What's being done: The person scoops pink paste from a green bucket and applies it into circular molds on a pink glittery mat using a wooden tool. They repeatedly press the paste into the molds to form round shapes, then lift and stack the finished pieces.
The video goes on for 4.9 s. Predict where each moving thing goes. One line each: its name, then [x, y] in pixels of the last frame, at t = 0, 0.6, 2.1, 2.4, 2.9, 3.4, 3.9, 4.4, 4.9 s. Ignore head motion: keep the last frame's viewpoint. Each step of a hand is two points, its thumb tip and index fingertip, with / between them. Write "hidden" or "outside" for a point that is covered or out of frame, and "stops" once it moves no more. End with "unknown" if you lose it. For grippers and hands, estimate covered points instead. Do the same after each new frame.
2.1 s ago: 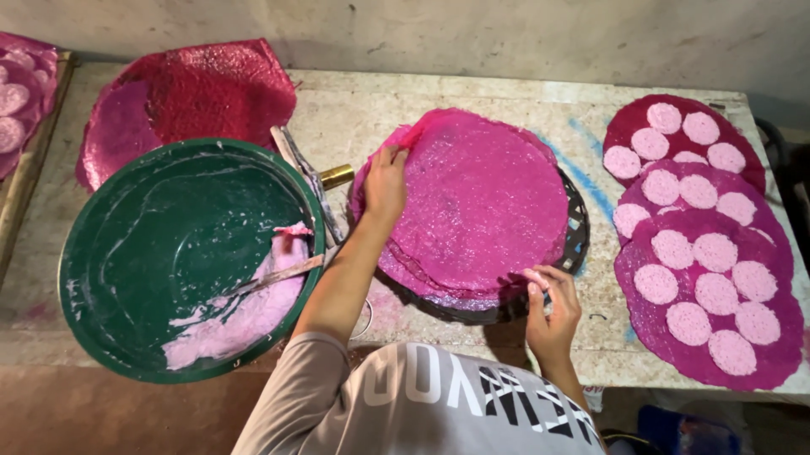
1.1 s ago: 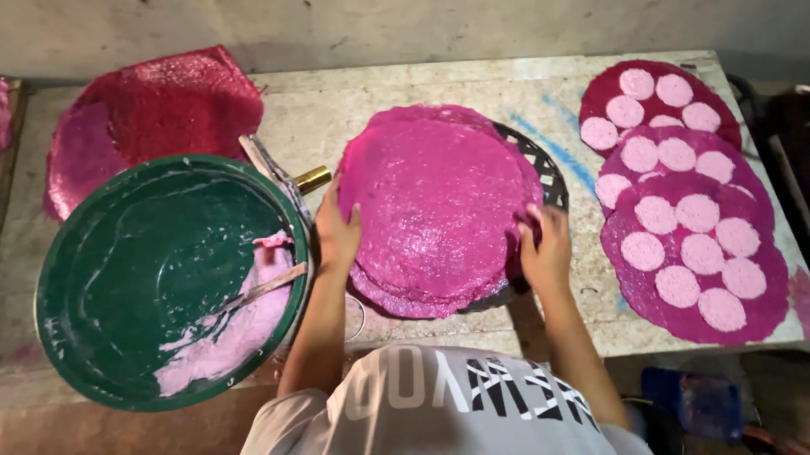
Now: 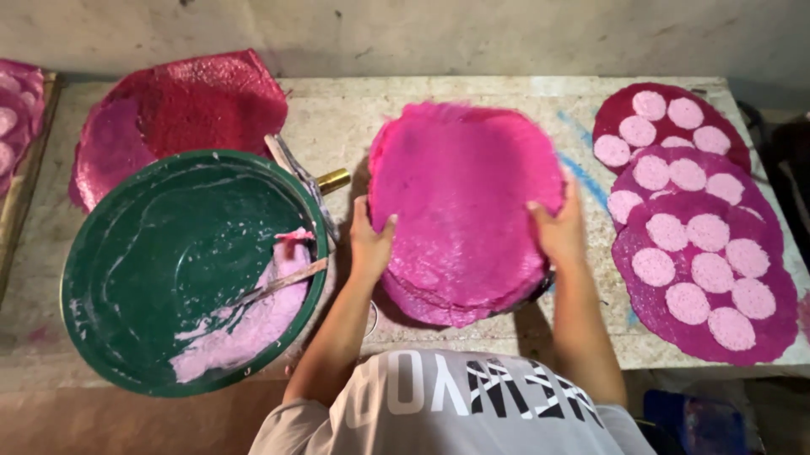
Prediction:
stack of round pink mats: [464, 212] [474, 209] [474, 186] stops
wooden press with brass nozzle: [301, 190] [301, 190] [491, 127] [461, 287] [466, 438] [191, 372] [30, 316] [45, 328] [57, 328]
white ring mold: [370, 317] [370, 317] [442, 248] [443, 227] stops
pink plastic spatula: [295, 236] [295, 236] [295, 236] [295, 236] [295, 236] [295, 236] [279, 229] [312, 225] [257, 331]
left hand: [394, 213]/[375, 196] [378, 248]/[355, 227] [424, 246]/[413, 231] [476, 338]/[481, 284] [445, 427]/[461, 388] [213, 381]/[224, 372] [70, 352]/[71, 344] [75, 343]/[68, 333] [78, 339]/[66, 327]
right hand: [527, 203]/[556, 164] [556, 247]/[594, 230] [521, 186]/[501, 159] [539, 328]/[533, 305] [515, 444]/[521, 388] [330, 373]/[343, 338] [181, 287]/[166, 260] [255, 239]/[255, 226] [161, 344]/[163, 330]

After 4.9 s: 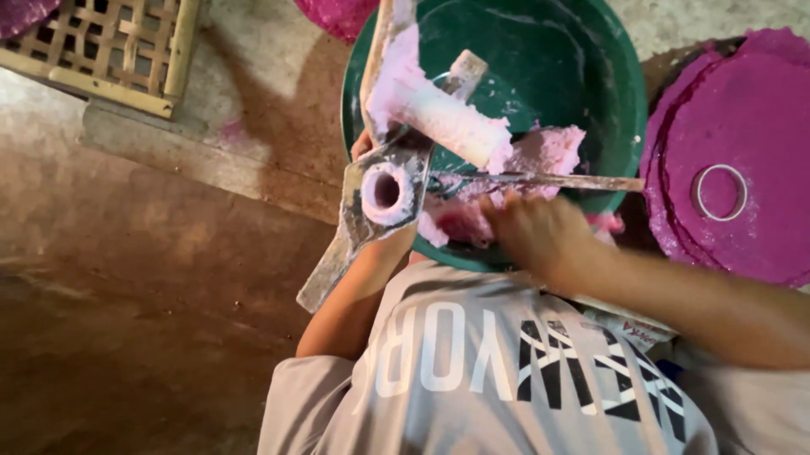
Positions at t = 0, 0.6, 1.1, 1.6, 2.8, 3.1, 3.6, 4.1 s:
wooden press with brass nozzle: [392, 152] [394, 150] [370, 165] [367, 154] [364, 148] [372, 140] [370, 135] [364, 128]
pink plastic spatula: [519, 224] [534, 226] [513, 215] [529, 233] [467, 95] [469, 113] [488, 17] [453, 92]
left hand: [411, 172]/[404, 155] [416, 174]/[407, 151] [400, 167]/[385, 139] [400, 171]/[380, 144] [401, 164]/[356, 132] [405, 165]/[375, 128] [405, 165]/[379, 136] [400, 159]/[383, 136]
right hand: [498, 215]/[486, 196] [528, 238]/[516, 234] [504, 228]/[481, 213] [533, 237]/[495, 216] [455, 125]/[446, 125] [475, 90]/[466, 74] [443, 100]/[446, 95] [427, 133]/[417, 90]

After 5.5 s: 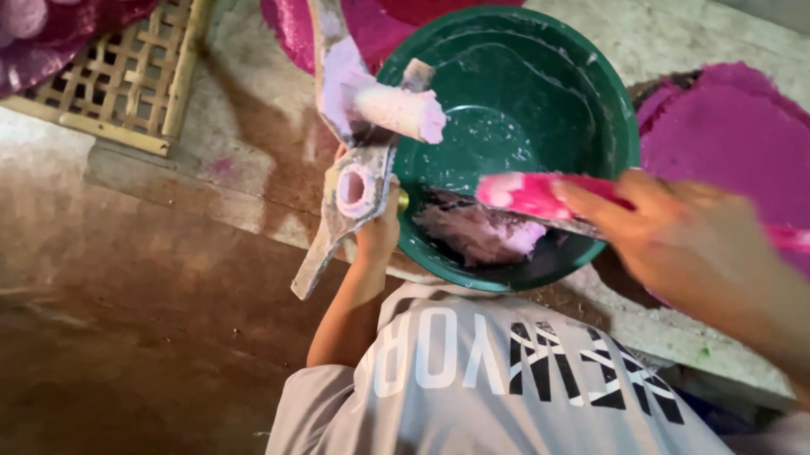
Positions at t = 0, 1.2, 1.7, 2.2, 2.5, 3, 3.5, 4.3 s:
wooden press with brass nozzle: [361, 149] [372, 154] [379, 164] [384, 157] [441, 168] [480, 211] [478, 202] [477, 187]
pink plastic spatula: [607, 202] hidden [627, 205] stops
wooden-handled knife: [544, 220] [557, 194] [506, 235] [536, 283] [629, 260] [632, 284] [642, 290] [655, 279]
left hand: [392, 183]/[389, 175] [400, 181]/[381, 151] [406, 193]/[399, 174] [412, 190]/[406, 178] [444, 171]/[422, 122] [492, 241]/[501, 188] [485, 227]/[492, 163] [487, 229]/[489, 142]
right hand: [614, 222]/[568, 188] [595, 209]/[571, 192] [528, 247]/[516, 237] [533, 286]/[505, 267] [667, 282]/[638, 278] [557, 279]/[539, 247] [575, 273]/[565, 250] [588, 269]/[593, 257]

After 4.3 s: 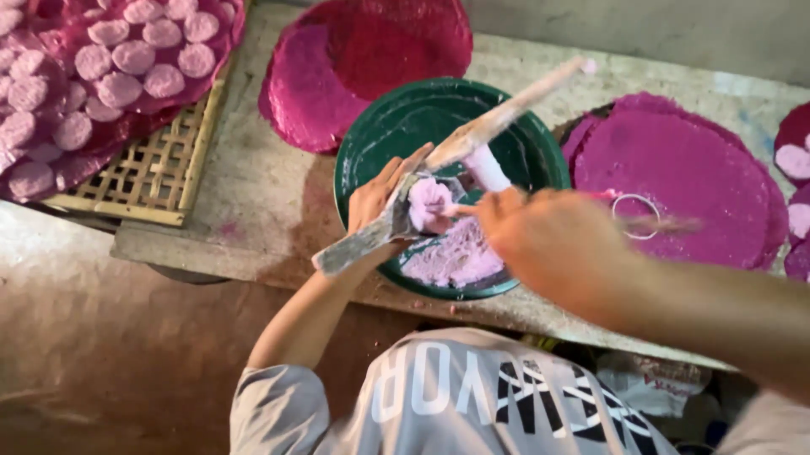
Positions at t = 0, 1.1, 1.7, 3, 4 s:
wooden press with brass nozzle: [424, 190] [409, 139] [360, 104] [650, 293] [723, 240]
wooden-handled knife: [557, 217] [459, 217] [486, 212] [402, 242] [402, 242]
left hand: [441, 223]/[424, 152] [405, 160]/[384, 95] [382, 160]/[375, 140] [630, 323]/[641, 275] [647, 168]/[689, 157]
right hand: [518, 231]/[521, 220] [489, 239]/[479, 211] [525, 245]/[517, 223] [744, 294]/[706, 259] outside/[728, 317]

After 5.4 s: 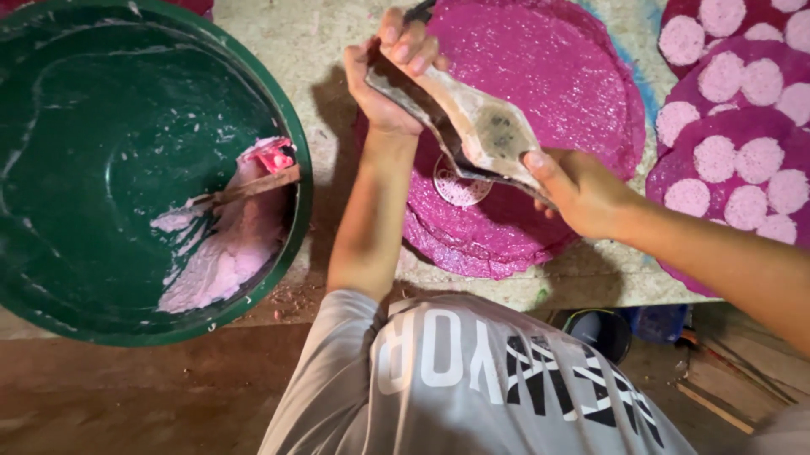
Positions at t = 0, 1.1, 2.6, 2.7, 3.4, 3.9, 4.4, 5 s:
stack of round pink mats: [519, 126] [519, 126] [519, 126] [519, 126] [519, 126] [519, 126] [509, 140] [524, 145]
wooden press with brass nozzle: [468, 133] [478, 137] [668, 202] [670, 202] [668, 200] [666, 199] [673, 212] [666, 194]
white ring mold: [462, 179] [462, 179] [455, 166] [452, 163] [452, 165] [448, 170] [441, 105] [462, 135]
left hand: [364, 44]/[383, 46] [375, 72]/[404, 56] [429, 213]/[452, 205] [424, 210]/[448, 199] [447, 198]/[446, 138] [455, 207]/[446, 130] [362, 112]/[346, 62] [455, 179]/[458, 166]
right hand: [533, 155]/[532, 192] [543, 196]/[505, 198] [681, 278]/[608, 227] [680, 279]/[609, 227] [676, 280]/[607, 222] [674, 278]/[605, 219] [680, 287]/[612, 224] [674, 264]/[599, 226]

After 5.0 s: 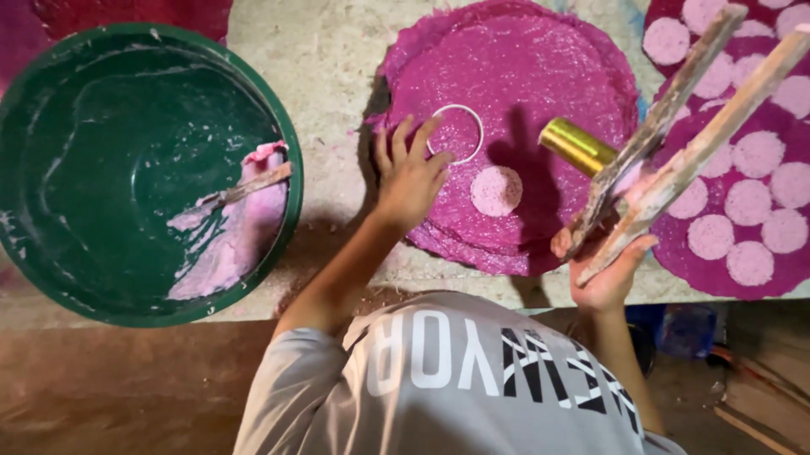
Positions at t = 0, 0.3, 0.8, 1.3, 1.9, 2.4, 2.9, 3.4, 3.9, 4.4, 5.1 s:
wooden press with brass nozzle: [652, 177] [612, 173] [477, 130] [473, 131] [467, 133] [476, 105] [426, 437] [255, 325] [188, 266] [116, 298] [169, 259]
white ring mold: [454, 134] [443, 151] [435, 156] stops
left hand: [447, 174]/[450, 162] [444, 188]/[445, 163] [360, 56]/[394, 67] [367, 75]/[389, 89] [366, 71]/[388, 88] [485, 171]/[468, 111] [379, 414]/[376, 405] [183, 355]/[218, 332] [197, 331]/[210, 299] [131, 378]/[139, 324] [171, 324]/[177, 289]
right hand: [663, 245]/[591, 214] [641, 231]/[576, 209] [536, 128]/[550, 186] [517, 132]/[540, 173] [514, 139]/[524, 168] [580, 195]/[604, 138] outside/[490, 393] [407, 259]/[422, 249] [152, 345]/[74, 370] [125, 337]/[58, 373] [102, 323]/[59, 352]

